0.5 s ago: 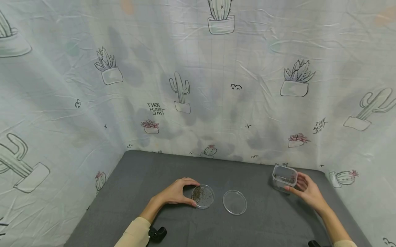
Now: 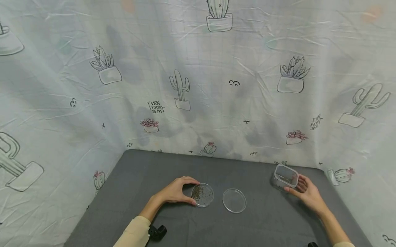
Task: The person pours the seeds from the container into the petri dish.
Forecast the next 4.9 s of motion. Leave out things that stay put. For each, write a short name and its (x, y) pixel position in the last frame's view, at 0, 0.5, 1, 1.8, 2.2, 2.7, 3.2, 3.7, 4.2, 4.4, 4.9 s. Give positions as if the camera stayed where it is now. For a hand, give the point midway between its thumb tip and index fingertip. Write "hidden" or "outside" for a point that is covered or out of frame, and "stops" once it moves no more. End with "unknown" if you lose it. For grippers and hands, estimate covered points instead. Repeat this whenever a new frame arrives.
clear round petri dish lid: (235, 200) (235, 200) (235, 200) (231, 199) (228, 197) (227, 197) (225, 194) (218, 190) (211, 191) (209, 192) (204, 195)
right hand: (292, 182) (284, 177) (245, 200) (233, 200) (229, 198) (228, 199) (225, 194) (215, 189) (205, 188) (202, 190) (197, 194)

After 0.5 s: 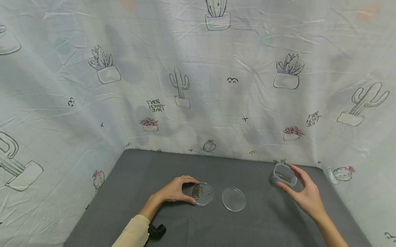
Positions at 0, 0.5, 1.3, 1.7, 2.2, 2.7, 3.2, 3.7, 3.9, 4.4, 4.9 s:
clear round petri dish lid: (234, 199) (234, 199) (231, 198) (227, 196) (226, 196) (224, 193) (218, 189) (211, 190) (208, 191) (204, 194) (201, 195)
right hand: (283, 176) (244, 199) (232, 199) (228, 197) (227, 198) (224, 193) (214, 188) (205, 187) (201, 189) (196, 193) (194, 194)

